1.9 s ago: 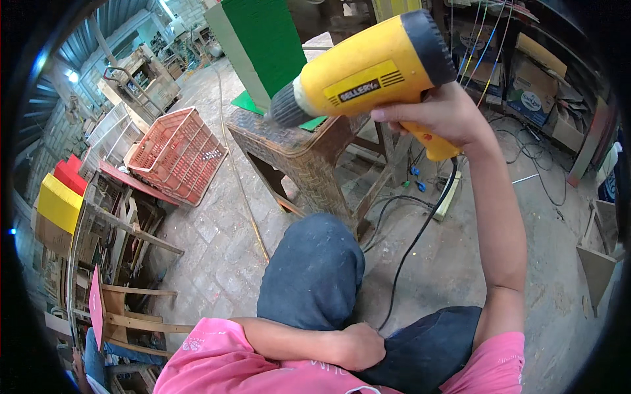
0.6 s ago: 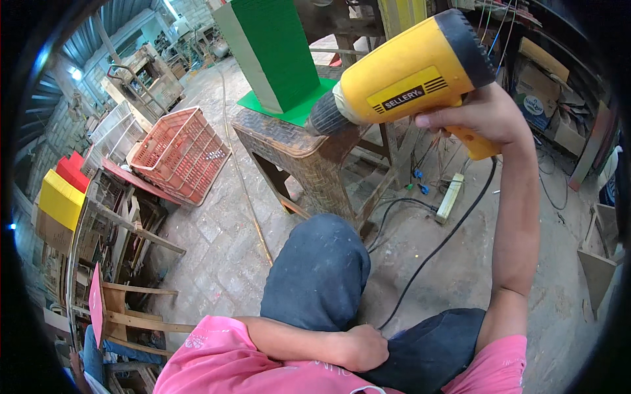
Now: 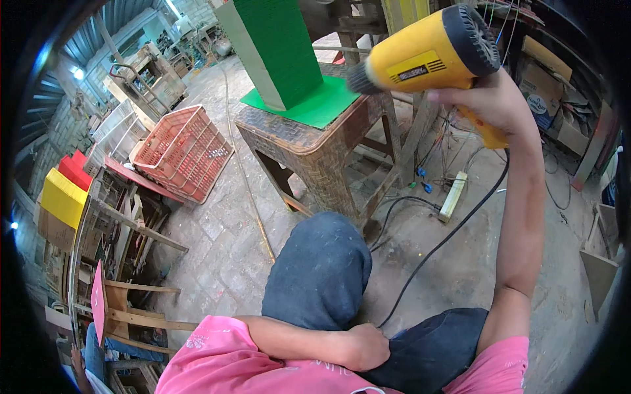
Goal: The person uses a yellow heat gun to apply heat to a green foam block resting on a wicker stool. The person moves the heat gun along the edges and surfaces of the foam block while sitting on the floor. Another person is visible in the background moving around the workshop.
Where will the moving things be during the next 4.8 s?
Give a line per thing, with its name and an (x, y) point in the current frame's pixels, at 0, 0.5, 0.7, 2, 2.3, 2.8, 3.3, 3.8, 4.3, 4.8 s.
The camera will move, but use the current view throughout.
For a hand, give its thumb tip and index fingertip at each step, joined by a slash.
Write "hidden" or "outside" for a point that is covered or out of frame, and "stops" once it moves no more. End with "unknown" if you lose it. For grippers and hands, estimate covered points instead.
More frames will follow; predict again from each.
yellow heat gun: (424, 55) (506, 113) (505, 181) (454, 108) (467, 63) (446, 109) (481, 57) (449, 81) (431, 100) (439, 94)
left hand: (371, 360)/(367, 356) (375, 368)/(374, 357) (384, 365)/(383, 353) (375, 351)/(376, 343) (371, 352)/(370, 345) (368, 356)/(367, 347) (366, 357)/(364, 349) (364, 358)/(362, 351) (367, 360)/(362, 350) (371, 366)/(362, 352)
right hand: (437, 99)/(440, 77) (512, 130)/(514, 119) (521, 154)/(522, 146) (467, 140)/(468, 123) (471, 110)/(463, 92) (449, 149)/(456, 119) (473, 89)/(477, 79) (447, 124)/(452, 101) (434, 141)/(437, 114) (437, 136)/(443, 112)

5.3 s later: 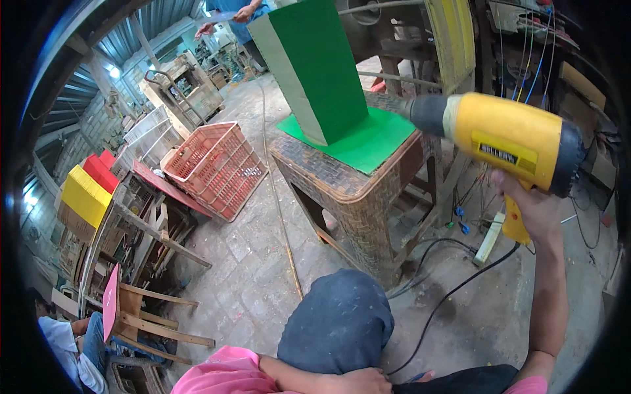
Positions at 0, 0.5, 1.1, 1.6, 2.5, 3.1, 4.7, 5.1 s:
yellow heat gun: (503, 136) (496, 153) (490, 212) (514, 226) (522, 237) (518, 259) (531, 142) (521, 162)
small yellow scrap: hidden hidden hidden hidden hidden (350, 343) (322, 340) (327, 341)
left hand: outside outside outside outside outside (339, 368)/(339, 377) (335, 353)/(318, 344) (344, 354)/(323, 343)
right hand: (490, 187)/(497, 166) (495, 202)/(501, 177) (503, 239)/(506, 204) (525, 236)/(524, 199) (545, 240)/(546, 209) (540, 219)/(537, 214) (530, 182)/(532, 159) (526, 193)/(529, 167)

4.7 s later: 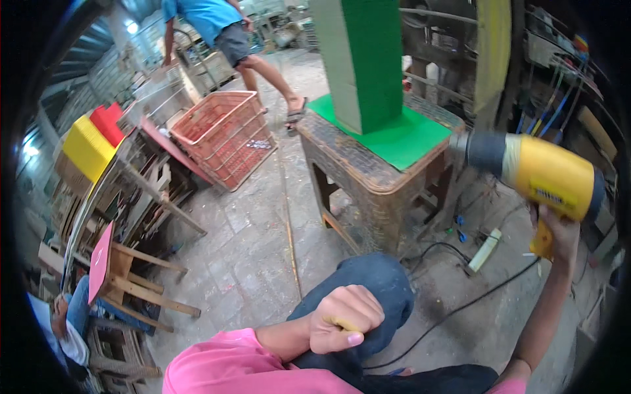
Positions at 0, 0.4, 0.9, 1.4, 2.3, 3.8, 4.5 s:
yellow heat gun: (547, 175) (537, 191) (536, 158) (537, 162) (539, 175) (537, 171) (544, 169)
small yellow scrap: (346, 324) (351, 325) (351, 324) (350, 323) (348, 322) (358, 337) (383, 388)
right hand: (540, 210)/(545, 190) (536, 219)/(542, 197) (532, 195)/(538, 177) (529, 204)/(537, 183) (531, 210)/(538, 184) (526, 213)/(535, 187) (529, 210)/(541, 182)

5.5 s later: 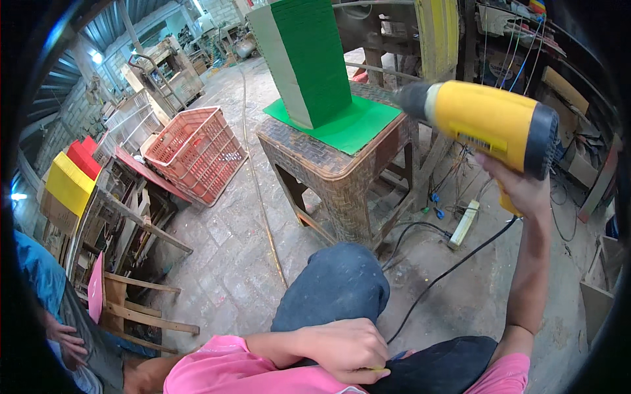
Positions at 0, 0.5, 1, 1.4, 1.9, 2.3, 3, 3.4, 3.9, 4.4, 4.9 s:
yellow heat gun: (483, 120) (474, 145) (469, 147) (486, 141) (487, 131) (540, 117) (501, 152) (500, 176) (490, 130) (512, 71) (569, 162)
small yellow scrap: (375, 369) (352, 378) (364, 375) (356, 374) (358, 373) (361, 371) (366, 373) (367, 373) (375, 368) (382, 362) (371, 338)
left hand: (381, 376)/(359, 364) (346, 389)/(347, 376) outside/(351, 375) outside/(347, 373) outside/(342, 372) outside/(348, 369) outside/(355, 370) outside/(356, 369) unknown
right hand: (478, 168)/(484, 142) (480, 181)/(483, 161) (476, 183)/(479, 159) (484, 180)/(492, 156) (485, 168)/(492, 146) (514, 159)/(519, 137) (503, 198)/(512, 167) (504, 215)/(511, 178) (492, 169)/(497, 148) (497, 110)/(502, 96) (570, 204)/(571, 191)

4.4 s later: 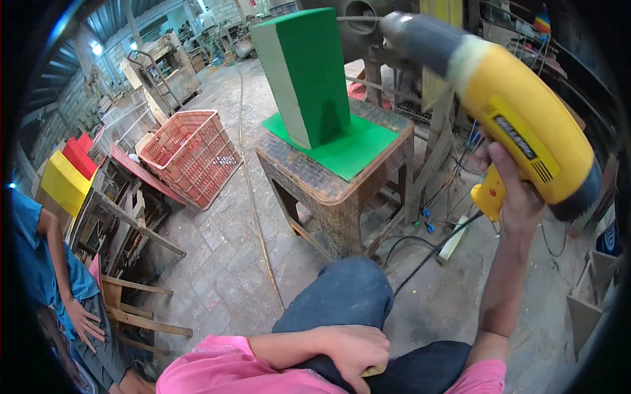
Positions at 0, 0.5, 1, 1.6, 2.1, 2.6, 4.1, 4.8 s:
yellow heat gun: (513, 113) (557, 197) hidden hidden hidden hidden hidden hidden
small yellow scrap: (372, 371) (362, 350) (348, 319) (365, 263) (375, 222) hidden hidden hidden
left hand: outside/(357, 369) (412, 371)/(381, 371) (362, 321)/(359, 343) outside (393, 217)/(385, 224) (545, 119)/(533, 130) unknown
right hand: (493, 152)/(499, 136) (553, 239)/(556, 224) unknown

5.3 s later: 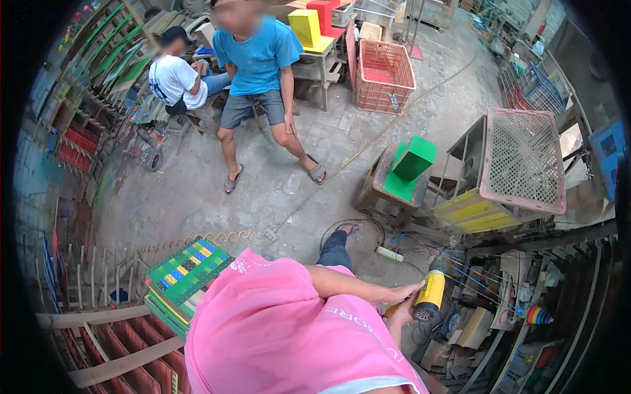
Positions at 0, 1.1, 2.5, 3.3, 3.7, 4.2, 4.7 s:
yellow heat gun: (431, 292) (414, 278) (436, 256) (414, 214) (429, 228) (405, 204) (424, 224)
small yellow scrap: hidden (380, 263) (359, 231) (361, 209) stops
left hand: (425, 282)/(429, 291) (387, 268)/(385, 266) (361, 230)/(358, 236) (364, 209)/(360, 213) stops
right hand: (414, 292)/(425, 293) (400, 282)/(399, 286) (422, 264)/(427, 263) (406, 225)/(412, 219) (418, 236)/(427, 233) (395, 214)/(403, 208) (415, 231)/(423, 229)

